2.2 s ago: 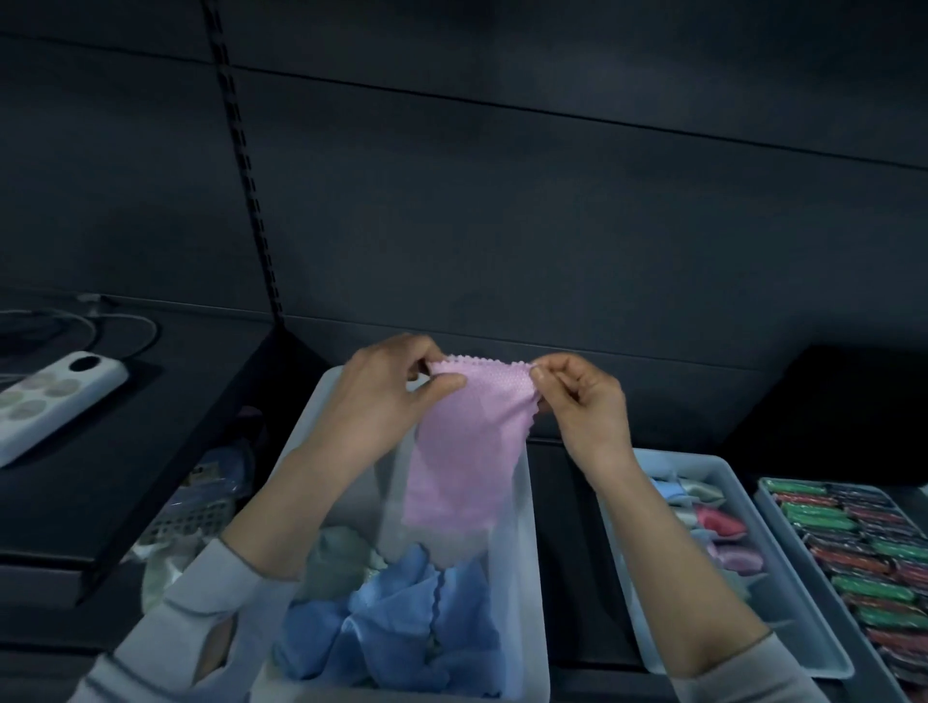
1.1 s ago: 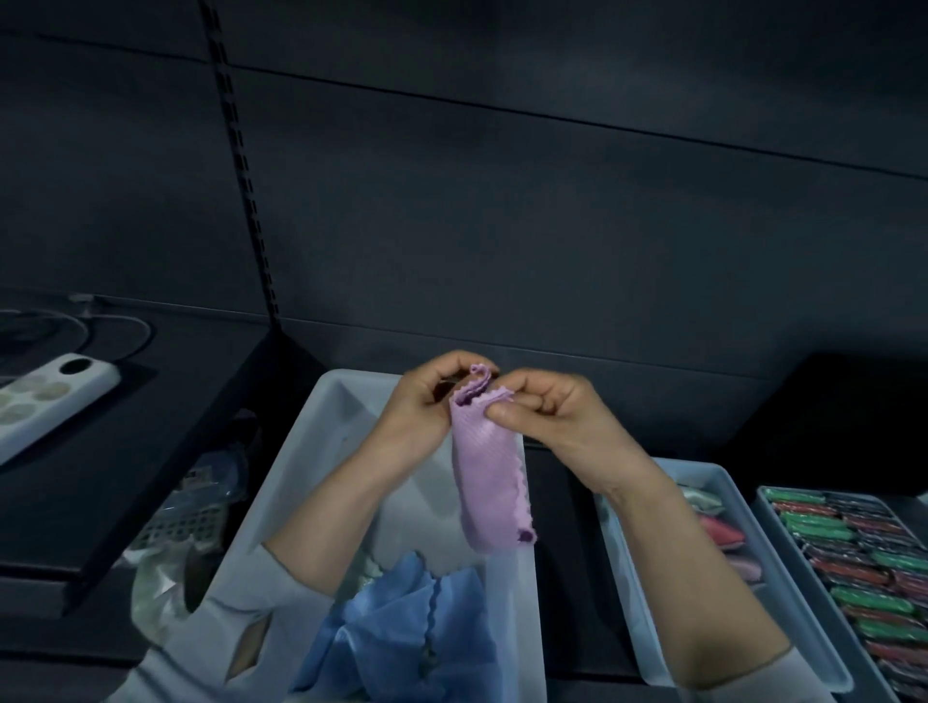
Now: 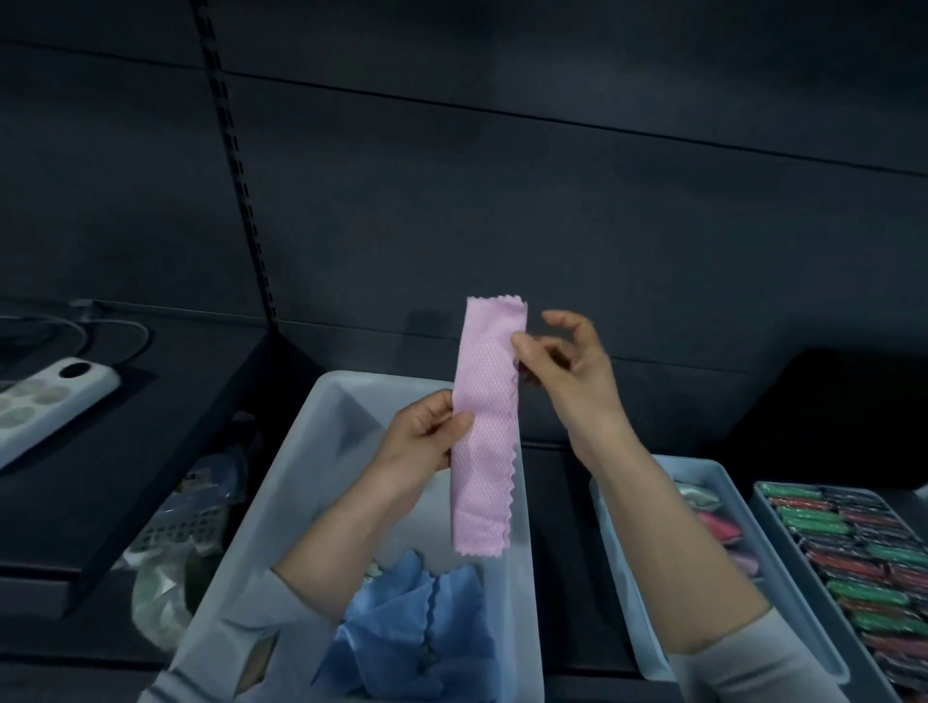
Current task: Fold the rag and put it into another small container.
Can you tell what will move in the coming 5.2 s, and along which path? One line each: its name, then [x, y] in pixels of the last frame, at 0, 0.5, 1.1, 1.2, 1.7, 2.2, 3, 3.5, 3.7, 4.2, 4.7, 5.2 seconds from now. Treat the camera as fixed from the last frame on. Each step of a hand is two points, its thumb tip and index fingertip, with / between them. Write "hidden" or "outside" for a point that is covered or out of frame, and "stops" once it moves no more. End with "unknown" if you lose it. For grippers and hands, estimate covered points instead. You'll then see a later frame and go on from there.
pink cloth: [487, 423] [493, 447] [488, 436] [483, 434] [501, 443] [563, 478] [702, 528] [760, 591] [746, 598] [741, 602] [757, 610] [757, 610]
blue cloth: [384, 623] [384, 623] [384, 623] [384, 623] [384, 623] [384, 623] [384, 623] [384, 623] [384, 623] [384, 623] [384, 623] [435, 572]
left hand: [471, 418]/[486, 404] [472, 425]/[480, 404] [473, 430]/[481, 409] [467, 425]/[475, 406] [493, 426]/[495, 414] [527, 437]/[538, 433] [670, 525]/[680, 509] [685, 607]/[699, 577] [674, 628]/[689, 593] [670, 623]/[683, 597] [517, 543]/[521, 518] [443, 540]/[426, 534]
right hand: [518, 338]/[530, 328] [506, 421]/[493, 404] [524, 432]/[492, 393] [503, 453]/[484, 406] [515, 424]/[505, 422] [583, 451]/[564, 455] [716, 522]/[684, 504] [774, 596]/[752, 582] [777, 630]/[755, 607] [747, 602]/[732, 600] [615, 548]/[597, 531] [482, 516]/[475, 485]

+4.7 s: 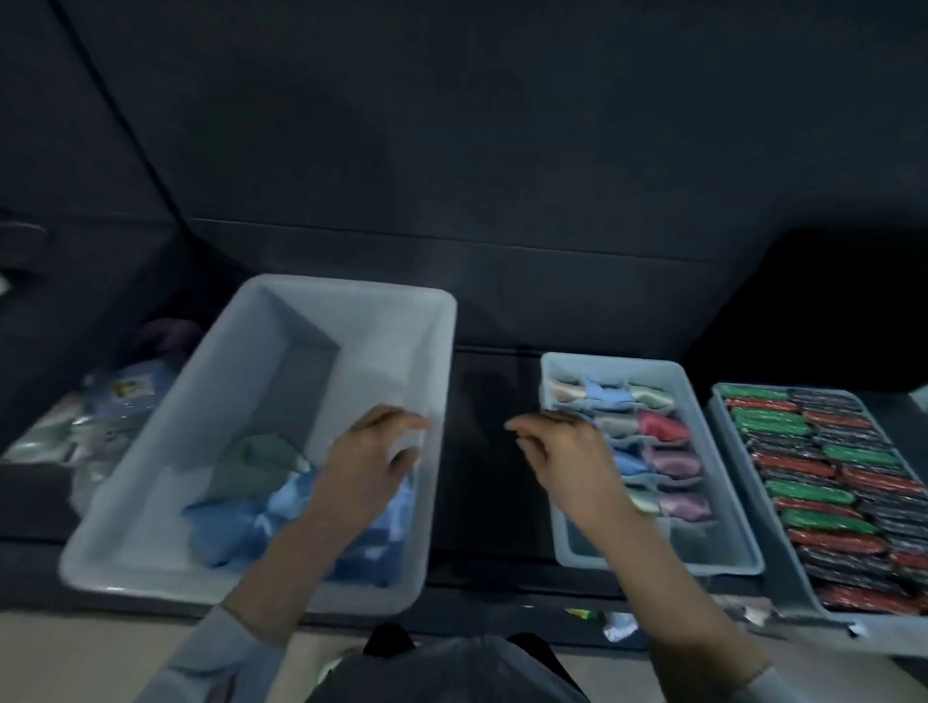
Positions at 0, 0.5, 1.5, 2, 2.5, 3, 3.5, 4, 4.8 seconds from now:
blue cloth: [268, 522] [325, 467] [327, 326] [327, 343] [303, 362] [301, 388] [349, 337] [272, 327] [309, 356]
left hand: [424, 441]/[433, 418] [339, 437]/[326, 432] [294, 230]/[295, 225] [240, 192]/[249, 204] [304, 259]/[307, 248] [368, 299]/[344, 312] [361, 336]/[351, 255] [287, 235]/[320, 236] [370, 272]/[389, 250]
right hand: [532, 446]/[514, 431] [381, 414]/[381, 385] [429, 268]/[434, 278] [475, 303]/[484, 303] [387, 375]/[354, 358] [331, 298]/[332, 233] [391, 240]/[410, 248] [392, 267]/[396, 233] [386, 233]/[384, 228]

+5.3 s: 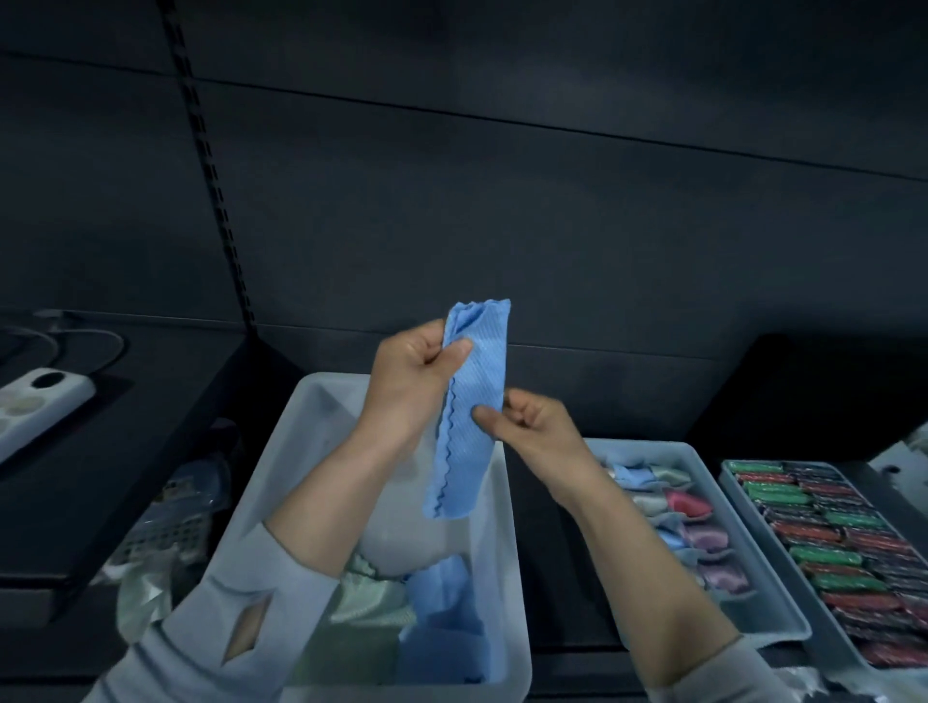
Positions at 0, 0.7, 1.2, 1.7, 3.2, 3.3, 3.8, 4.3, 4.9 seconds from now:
blue cloth: [468, 409] [467, 440] [480, 435] [467, 415] [606, 528] [630, 534] [721, 590] [685, 607] [672, 605]
left hand: [464, 343]/[482, 329] [452, 417]/[461, 411] [478, 425]/[483, 419] [459, 403]/[456, 388] [542, 515]/[570, 522] [556, 523]/[587, 532] [634, 595]/[630, 555] [641, 617]/[620, 552] [636, 611]/[614, 545]
right hand: [478, 411]/[469, 400] [507, 417]/[490, 423] [518, 399]/[486, 380] [486, 416]/[495, 404] [597, 528]/[594, 524] [631, 520]/[607, 519] [702, 598]/[696, 579] [661, 610]/[644, 592] [650, 612]/[643, 599]

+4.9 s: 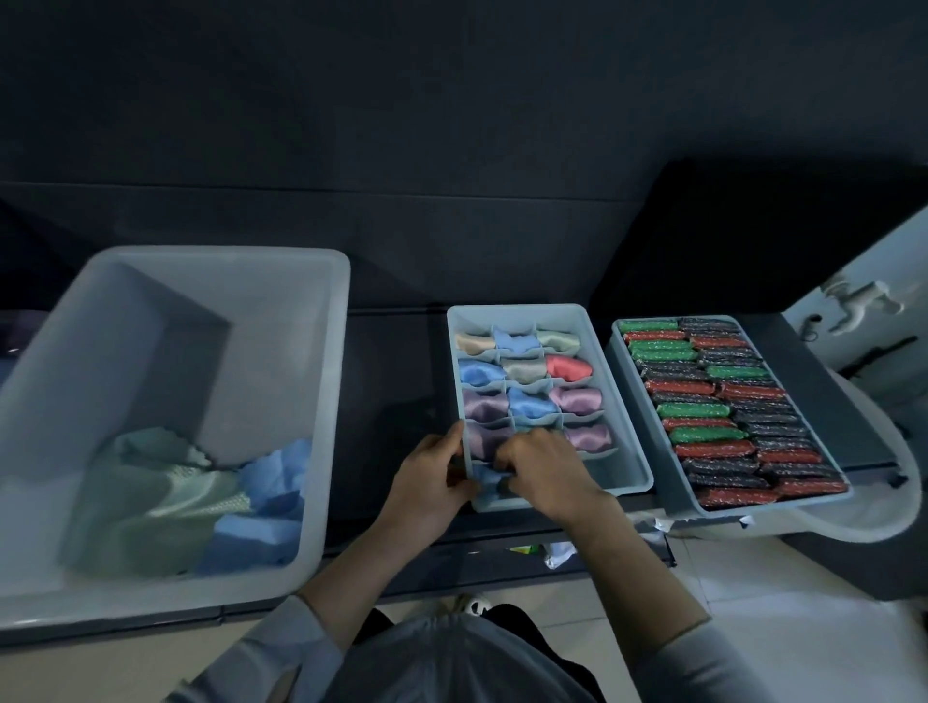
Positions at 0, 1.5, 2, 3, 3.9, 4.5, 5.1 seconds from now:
pale green cloth: [148, 502] [178, 301] [192, 267] [156, 271] [193, 283] [226, 318] [234, 300]
left hand: [477, 480]/[466, 417] [194, 245]/[181, 243] [220, 227]/[227, 251] [209, 203]/[222, 182] [186, 177]/[232, 208] [233, 295]/[224, 287] [253, 294]/[274, 282]
right hand: [500, 478]/[498, 466] [287, 278]/[290, 276] [277, 272]/[284, 256] [241, 186]/[244, 211] [255, 282]/[261, 292] [327, 298]/[264, 301] [281, 271]/[284, 252]

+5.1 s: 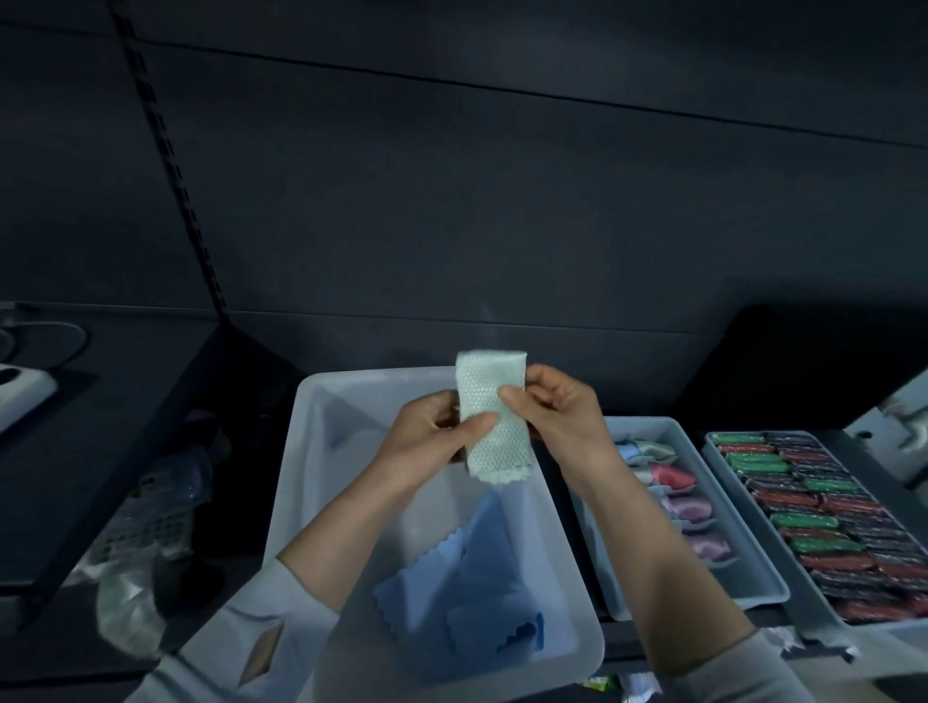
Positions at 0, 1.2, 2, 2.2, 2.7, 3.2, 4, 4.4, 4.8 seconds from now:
pale green cloth: [493, 415] [500, 444] [678, 534] [734, 558] [687, 582] stops
blue cloth: [464, 597] [464, 597] [464, 597] [464, 597] [464, 597] [464, 597] [498, 561] [529, 450] [543, 380]
left hand: [489, 409]/[492, 399] [491, 456]/[488, 422] [645, 551]/[644, 523] [665, 596]/[673, 560] [651, 625]/[663, 620] [662, 593]/[686, 574] [496, 517]/[480, 500] [492, 360]/[493, 357] [430, 300]/[443, 295]
right hand: [504, 392]/[500, 376] [513, 453]/[512, 435] [680, 551]/[667, 526] [738, 570]/[737, 553] [691, 587]/[676, 564] [689, 552]/[671, 549] [542, 522]/[516, 467] [580, 431]/[585, 420] [647, 329]/[642, 331]

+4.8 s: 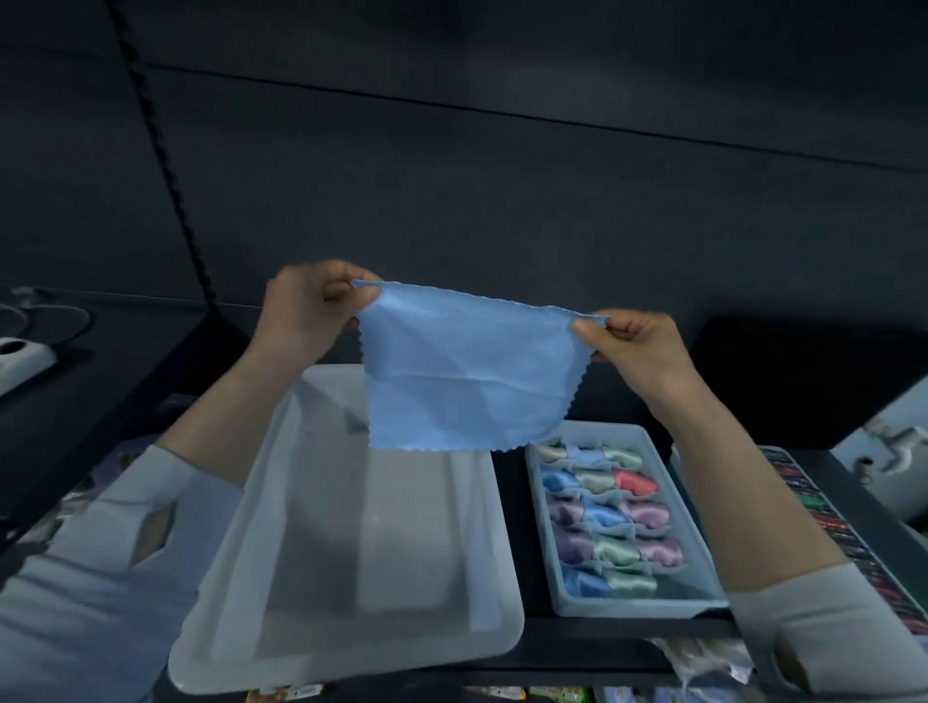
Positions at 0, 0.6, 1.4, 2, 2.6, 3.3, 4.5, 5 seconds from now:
blue cloth: [467, 365] [490, 410] [475, 458] [484, 434] [503, 412] [507, 437] [487, 395] [497, 463]
left hand: [372, 289]/[381, 285] [482, 408]/[463, 394] [448, 374]/[479, 370] [469, 330]/[471, 307] [467, 359]/[468, 330] [468, 331]/[466, 360] [485, 340]/[502, 328] [483, 430]/[486, 420]
right hand: [574, 325]/[569, 326] [520, 329]/[528, 341] [491, 398]/[502, 400] [495, 373]/[509, 371] [524, 352]/[535, 345] [541, 341]/[560, 343] [506, 405]/[500, 381] [505, 423]/[494, 417]

